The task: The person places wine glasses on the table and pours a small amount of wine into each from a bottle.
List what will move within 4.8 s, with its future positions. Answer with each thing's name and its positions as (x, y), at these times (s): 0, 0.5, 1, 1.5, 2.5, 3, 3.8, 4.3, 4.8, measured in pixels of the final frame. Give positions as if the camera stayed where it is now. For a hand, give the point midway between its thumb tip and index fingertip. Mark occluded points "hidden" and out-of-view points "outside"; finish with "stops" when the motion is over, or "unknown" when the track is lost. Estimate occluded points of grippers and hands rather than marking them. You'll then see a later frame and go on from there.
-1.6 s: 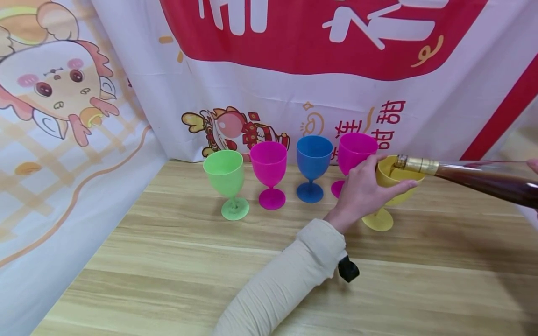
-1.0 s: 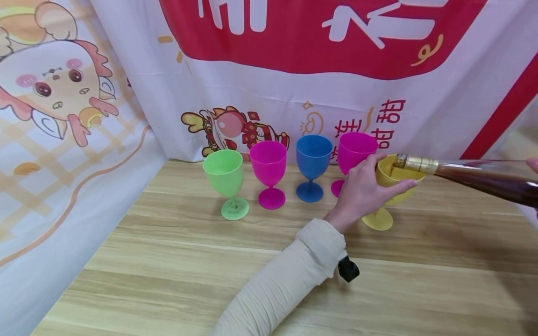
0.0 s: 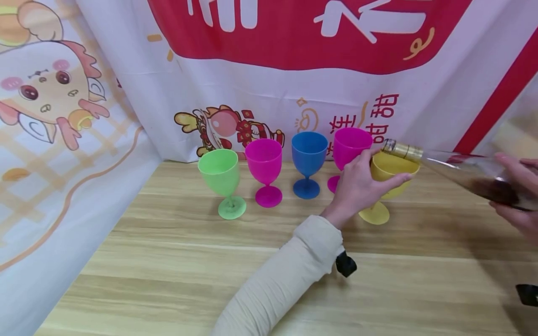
yellow plastic goblet: (388, 185) (390, 184) (394, 182) (401, 177) (409, 172) (405, 174) stops
clear glass wine bottle: (479, 175) (463, 179) (474, 181) (480, 181) (483, 184) (479, 188) (480, 186) stops
left hand: (388, 161) (391, 161) (396, 159) (403, 152) (412, 152) (368, 157) (348, 157) (348, 148) (349, 140)
right hand: (489, 175) (461, 184) (461, 185) (463, 190) stops

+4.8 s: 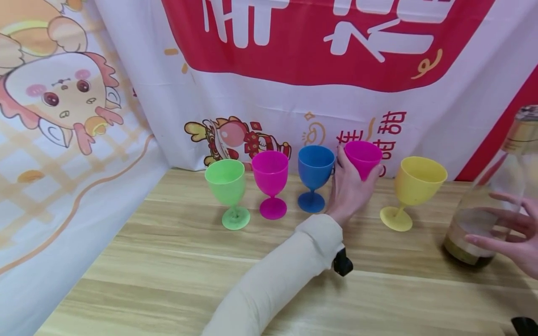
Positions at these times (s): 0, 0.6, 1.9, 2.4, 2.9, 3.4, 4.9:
magenta plastic goblet: (359, 173) (363, 174) (365, 190) (362, 193) stops
clear glass wine bottle: (493, 203) (492, 202) (479, 196) (473, 196) stops
left hand: (355, 153) (361, 154) (366, 167) (364, 168) stops
right hand: (472, 208) (472, 208) (475, 202) (471, 196) (477, 195) (479, 194) (494, 207)

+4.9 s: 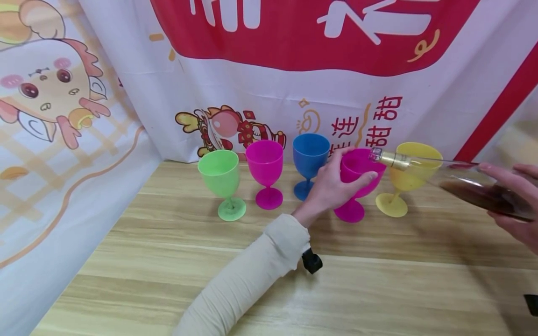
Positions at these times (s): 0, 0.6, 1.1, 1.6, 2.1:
right hand: (489, 192) (490, 196) (480, 185) (487, 187) (501, 191)

